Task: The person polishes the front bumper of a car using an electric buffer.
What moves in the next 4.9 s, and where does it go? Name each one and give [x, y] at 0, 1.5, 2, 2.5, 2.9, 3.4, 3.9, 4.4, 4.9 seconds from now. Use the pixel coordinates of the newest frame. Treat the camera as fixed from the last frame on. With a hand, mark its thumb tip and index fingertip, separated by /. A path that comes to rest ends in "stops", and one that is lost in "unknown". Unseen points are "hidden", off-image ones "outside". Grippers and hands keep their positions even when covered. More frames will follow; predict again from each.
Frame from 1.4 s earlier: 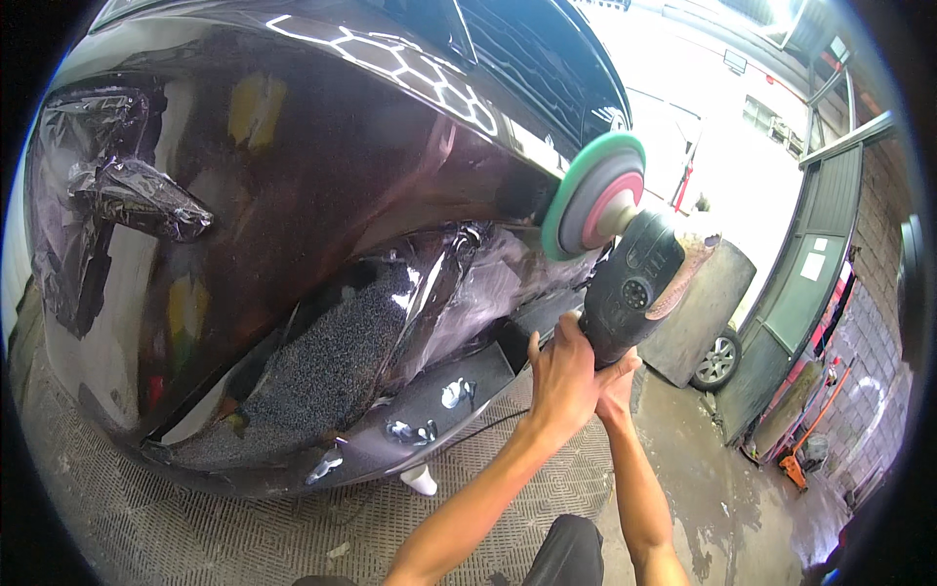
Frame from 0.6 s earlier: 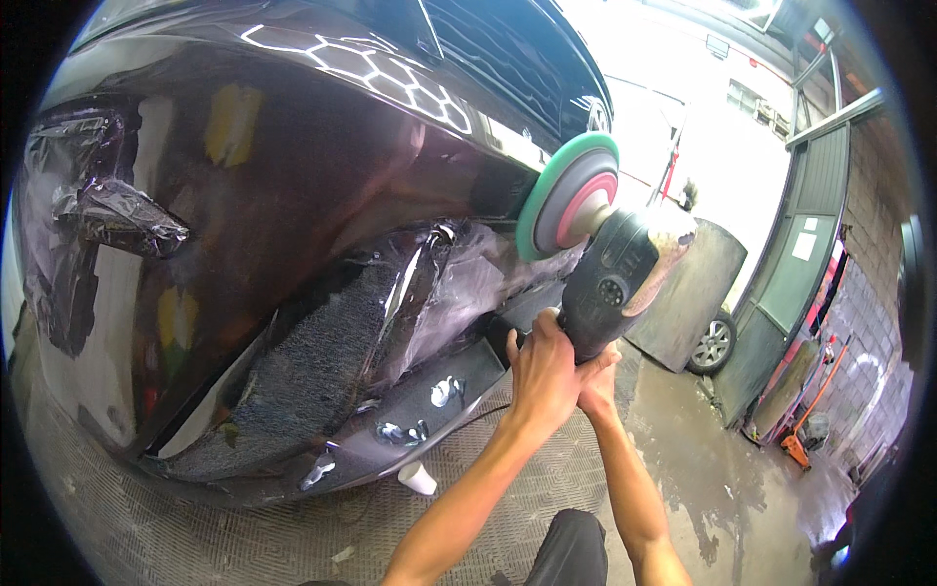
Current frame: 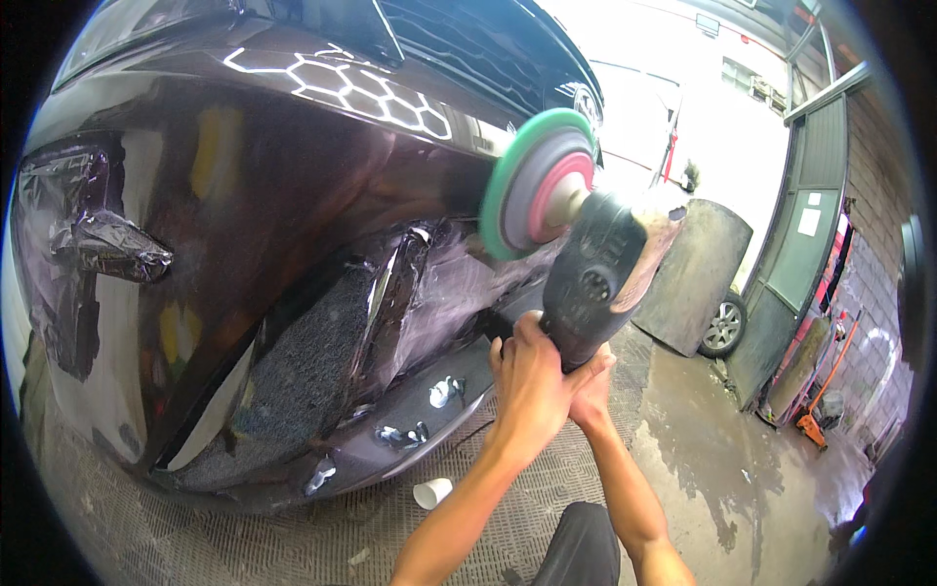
electric buffer with green pad: [589, 252] [469, 264] [454, 263] [588, 267] [574, 265] [505, 267] [419, 266] [356, 251] [492, 260]
left hand: [609, 360]/[539, 320] [317, 554]/[258, 479] [298, 546]/[217, 467] [457, 442]/[445, 367] [439, 441]/[401, 378] [345, 487]/[283, 460] [246, 500]/[181, 470] [214, 504]/[144, 479] [328, 470]/[279, 447]
right hand: [544, 352]/[567, 315] [516, 414]/[446, 351] [504, 423]/[423, 355] [606, 300]/[557, 285] [592, 301]/[546, 285] [536, 364]/[464, 312] [439, 428]/[376, 340] [325, 447]/[311, 371] [537, 344]/[453, 317]

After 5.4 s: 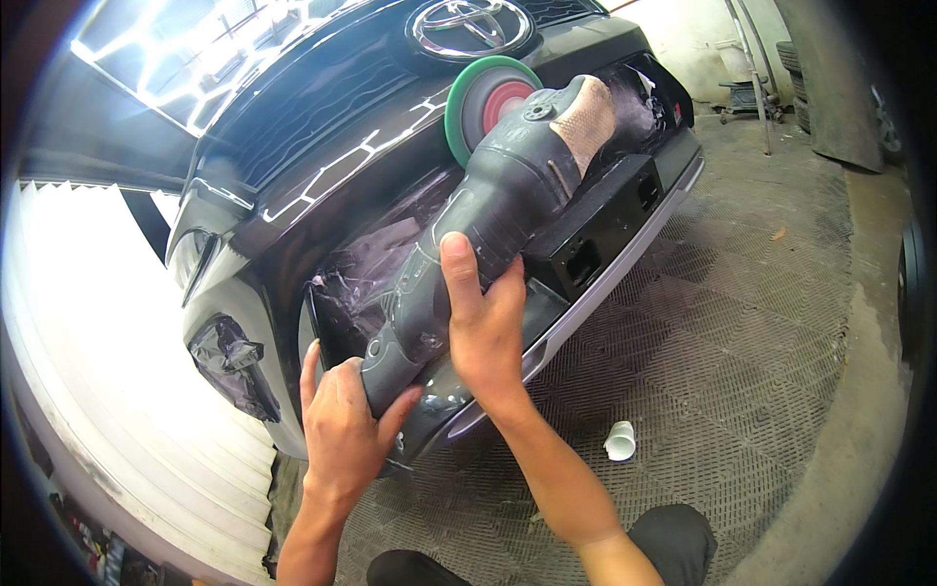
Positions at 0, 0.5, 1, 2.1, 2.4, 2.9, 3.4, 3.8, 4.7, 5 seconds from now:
electric buffer with green pad: [490, 198] [429, 241] [371, 271] [514, 202] [491, 219] [334, 301] [467, 230] [676, 181] [628, 393] [638, 370]
left hand: [414, 393]/[361, 363] [366, 428]/[319, 406] [338, 461]/[300, 439] [478, 401]/[421, 403] [449, 426]/[394, 423] [348, 495]/[319, 479] [447, 444]/[397, 437] [637, 408]/[597, 369] [623, 486]/[689, 415] [639, 455]/[704, 411]
right hand: [449, 236]/[466, 238] [348, 327]/[407, 293] [290, 394]/[352, 341] [495, 250]/[502, 234] [459, 295]/[474, 261] [292, 449]/[347, 386] [421, 324]/[462, 282] [678, 289]/[688, 248] [620, 515]/[702, 406] [631, 489]/[703, 367]

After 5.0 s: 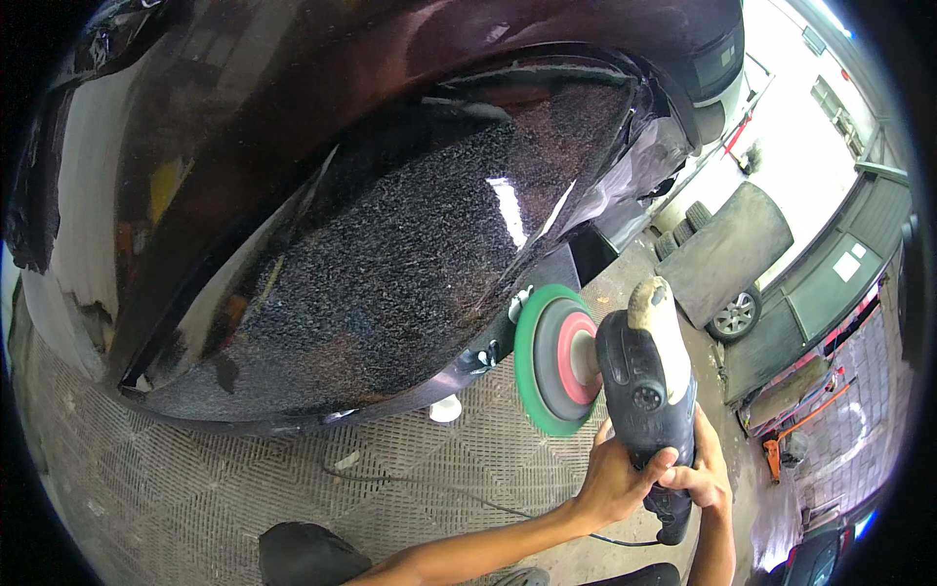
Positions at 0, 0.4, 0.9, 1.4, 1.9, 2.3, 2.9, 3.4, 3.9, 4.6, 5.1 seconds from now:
electric buffer with green pad: [632, 384] [609, 366] [617, 336] [577, 391] [533, 433] [613, 373] [639, 336] [634, 344] [626, 342] [627, 320] [626, 313]
left hand: [670, 453]/[662, 428] [651, 426]/[631, 407] [658, 389]/[626, 384] [672, 460]/[609, 416] [636, 479]/[582, 449] [695, 437]/[629, 401] [718, 395]/[631, 368] [713, 405]/[629, 376] [714, 393]/[631, 373] [715, 382]/[635, 361] [714, 379]/[630, 359]
right hand: [656, 477]/[669, 400] [642, 449]/[648, 375] [657, 409]/[659, 346] [642, 461]/[625, 388] [642, 534]/[611, 485] [711, 486]/[663, 483] [740, 446]/[695, 458] [730, 456]/[687, 465] [713, 444]/[701, 424] [706, 414]/[700, 411] [701, 416]/[694, 415]

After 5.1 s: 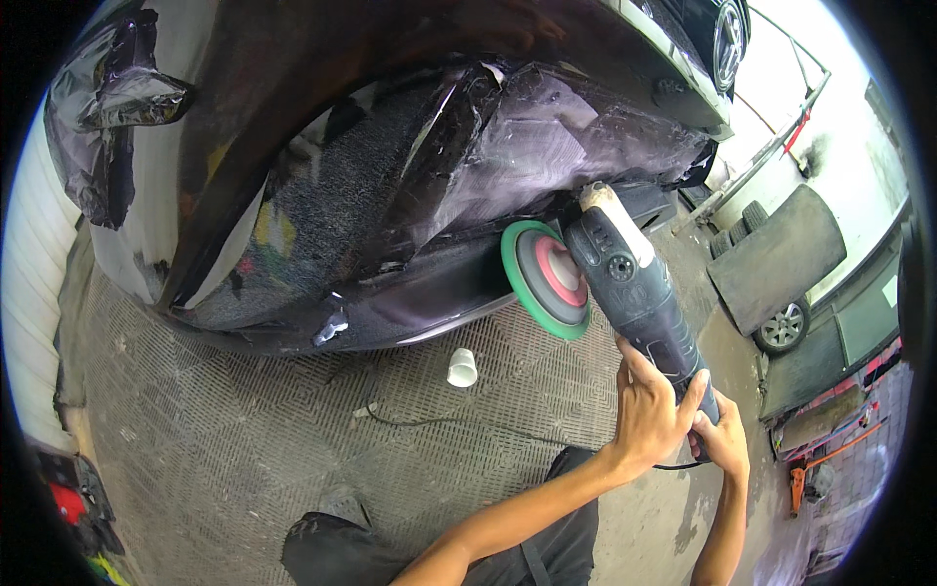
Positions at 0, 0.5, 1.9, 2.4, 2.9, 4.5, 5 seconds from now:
electric buffer with green pad: [622, 293] [625, 312] [620, 301] [600, 314] [564, 313] [451, 414] [468, 409]
left hand: [705, 375]/[618, 339] [705, 386]/[620, 349] [699, 382]/[618, 338] [692, 395]/[607, 347] [684, 395]/[584, 352] [565, 454]/[509, 395] [594, 442]/[539, 409]
right hand: [690, 414]/[691, 414] [689, 422]/[690, 420] [685, 428]/[698, 425] [676, 441]/[701, 416] [672, 435]/[709, 398] [606, 470]/[645, 421] [611, 475]/[650, 419]

